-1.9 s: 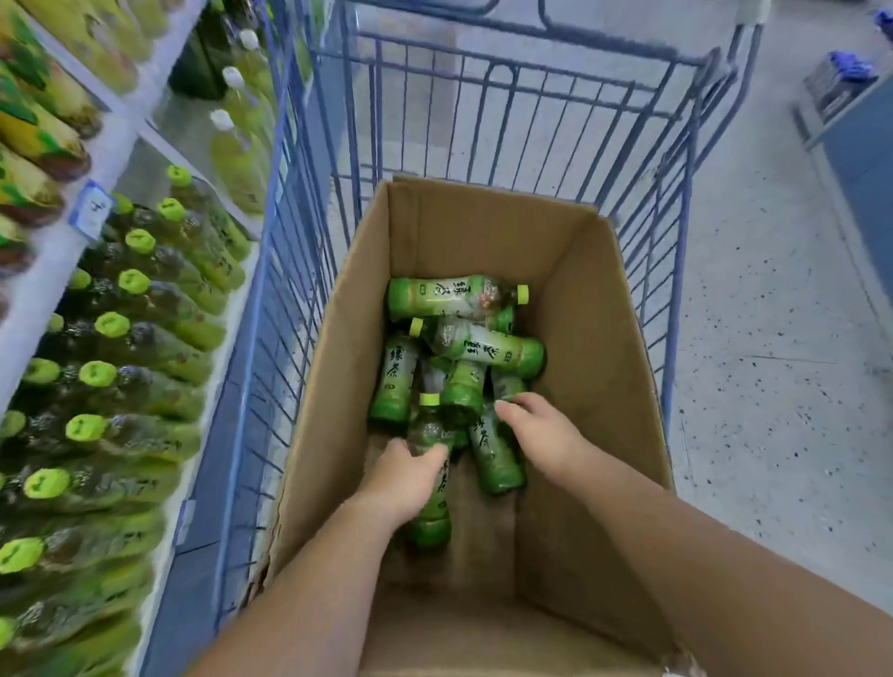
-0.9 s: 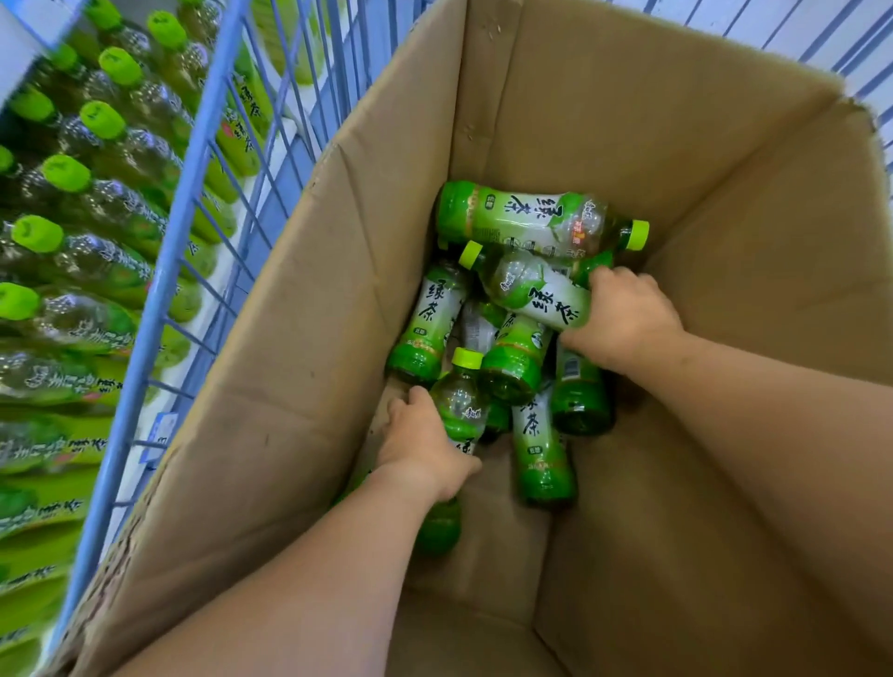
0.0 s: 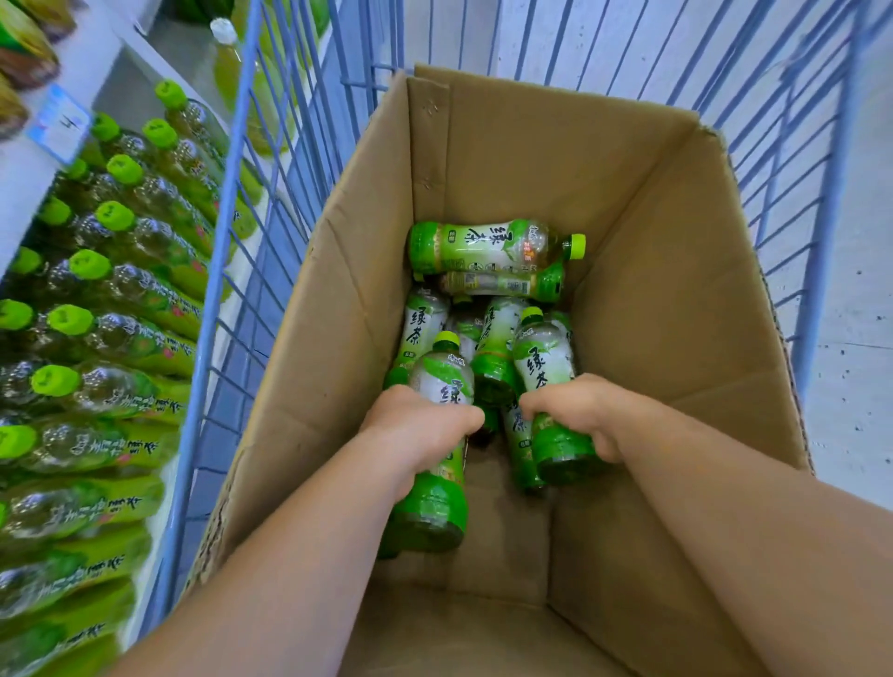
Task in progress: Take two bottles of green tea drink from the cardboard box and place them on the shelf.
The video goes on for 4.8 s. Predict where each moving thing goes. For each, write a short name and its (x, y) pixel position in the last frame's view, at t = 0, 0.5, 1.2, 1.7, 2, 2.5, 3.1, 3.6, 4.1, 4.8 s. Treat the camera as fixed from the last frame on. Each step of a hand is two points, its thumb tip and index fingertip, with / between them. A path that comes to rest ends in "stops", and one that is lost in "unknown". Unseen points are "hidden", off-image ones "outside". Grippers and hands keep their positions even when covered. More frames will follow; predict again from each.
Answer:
green tea bottle: (437, 444) (447, 491) hidden hidden hidden hidden hidden hidden hidden hidden
green tea bottle: (551, 395) (572, 434) hidden hidden hidden hidden hidden hidden outside outside
left hand: (479, 421)/(449, 419) (493, 469)/(490, 461) unknown
right hand: (522, 421)/(542, 411) (519, 463)/(534, 445) unknown

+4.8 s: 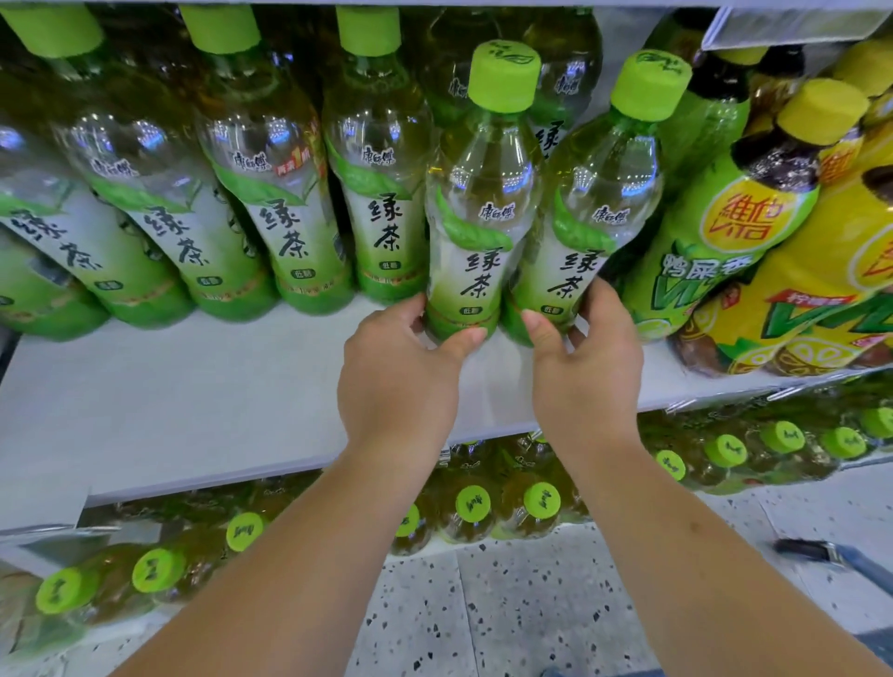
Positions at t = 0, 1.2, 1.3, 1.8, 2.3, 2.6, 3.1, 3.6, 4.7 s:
green tea bottle: (479, 216) (489, 172) (489, 168) (495, 160) (481, 168) (481, 168) (481, 168) (481, 168) hidden
green tea bottle: (582, 221) (585, 174) (584, 171) (585, 164) (579, 167) (573, 174) (573, 174) (573, 174) hidden
left hand: (482, 318)/(450, 302) (471, 280)/(455, 306) (471, 277)/(456, 304) (471, 284)/(462, 295) (469, 298)/(460, 289) (478, 315)/(460, 286) (419, 364)/(393, 328) outside/(400, 564) unknown
right hand: (531, 310)/(557, 274) (535, 282)/(566, 254) (536, 279)/(572, 248) (534, 273)/(570, 250) (535, 280)/(580, 250) (545, 285)/(569, 262) (562, 367)/(557, 356) outside unknown

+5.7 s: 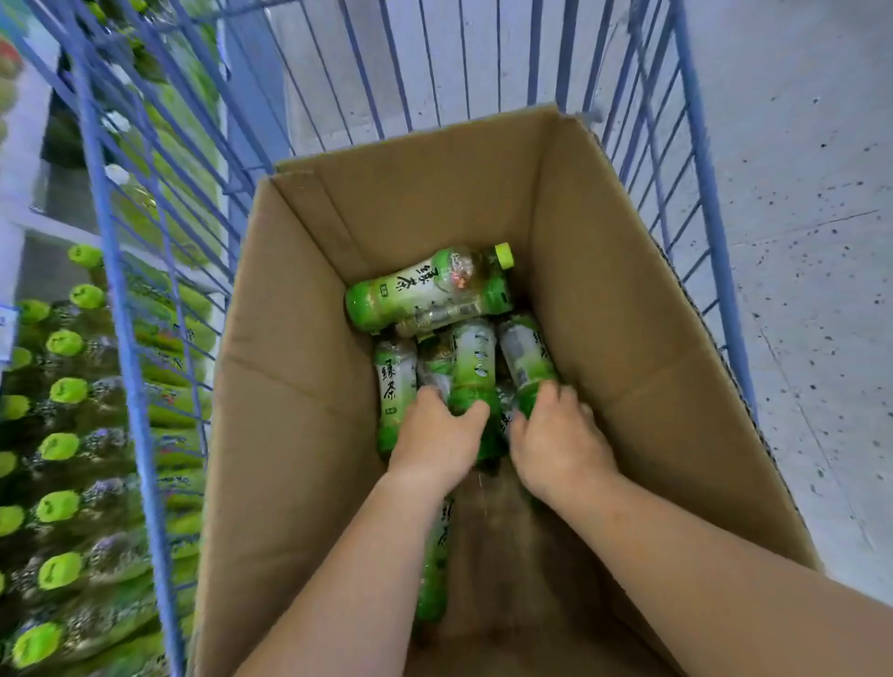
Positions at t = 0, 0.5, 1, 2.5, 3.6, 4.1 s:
green tea bottle: (474, 374) (474, 369) (455, 423) (435, 465) (405, 533) outside
green tea bottle: (527, 363) (528, 363) (528, 369) (526, 438) (541, 514) outside
left hand: (479, 396)/(444, 388) (490, 371)/(462, 401) (465, 456)/(420, 451) (456, 484)/(430, 493) (453, 579)/(404, 561) outside
right hand: (518, 408)/(538, 398) (529, 401)/(552, 379) (521, 407)/(560, 374) (497, 462)/(510, 450) (528, 583)/(520, 541) outside

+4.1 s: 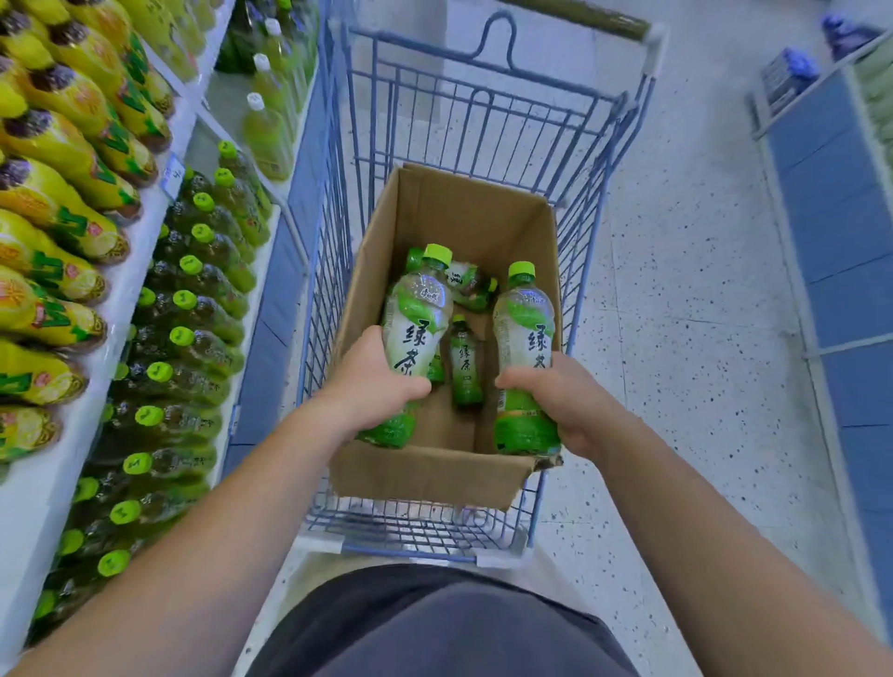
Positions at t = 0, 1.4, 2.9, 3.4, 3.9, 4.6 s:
green tea bottle: (409, 346) outside outside outside outside outside
green tea bottle: (525, 360) outside outside outside outside outside
left hand: (428, 387)/(404, 354) outside outside outside outside outside
right hand: (495, 388)/(503, 375) outside outside outside outside outside

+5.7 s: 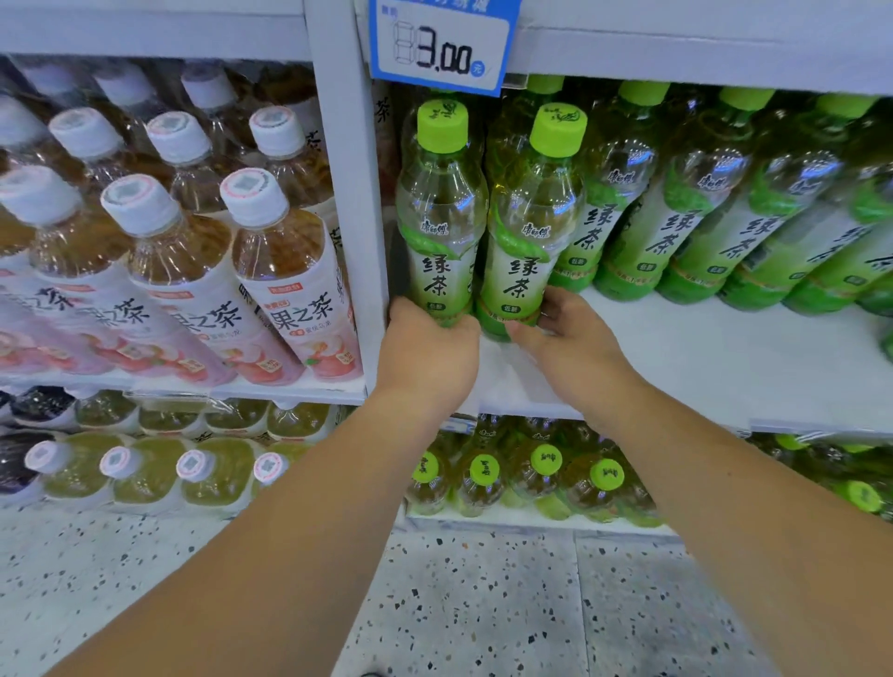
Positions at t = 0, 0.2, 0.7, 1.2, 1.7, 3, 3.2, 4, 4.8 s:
left hand: (461, 317)/(435, 310) (443, 323)/(441, 331) (437, 438)/(407, 395) outside/(537, 602) unknown
right hand: (503, 323)/(520, 293) (520, 331)/(542, 314) (565, 427)/(574, 444) outside unknown

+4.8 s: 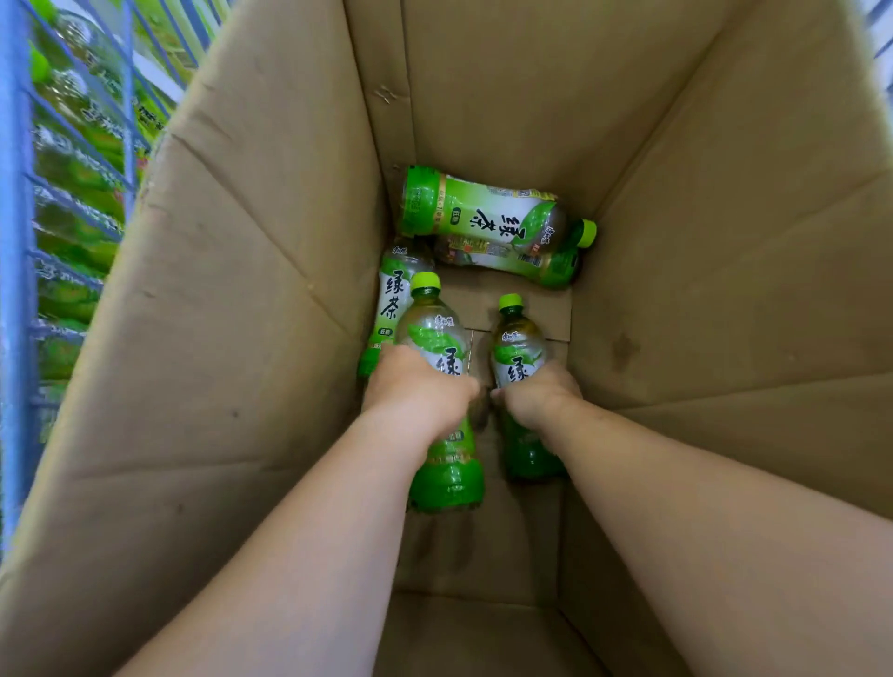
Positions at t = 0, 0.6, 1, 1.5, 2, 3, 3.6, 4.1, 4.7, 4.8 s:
green tea bottle: (438, 394) (396, 433) (371, 552) hidden hidden hidden hidden hidden hidden hidden
green tea bottle: (523, 388) (511, 411) (641, 525) hidden hidden hidden hidden hidden hidden hidden
left hand: (482, 390)/(435, 369) (442, 425)/(368, 388) (463, 585)/(354, 463) unknown
right hand: (486, 395)/(525, 380) (468, 417)/(491, 404) (540, 526)/(557, 504) unknown

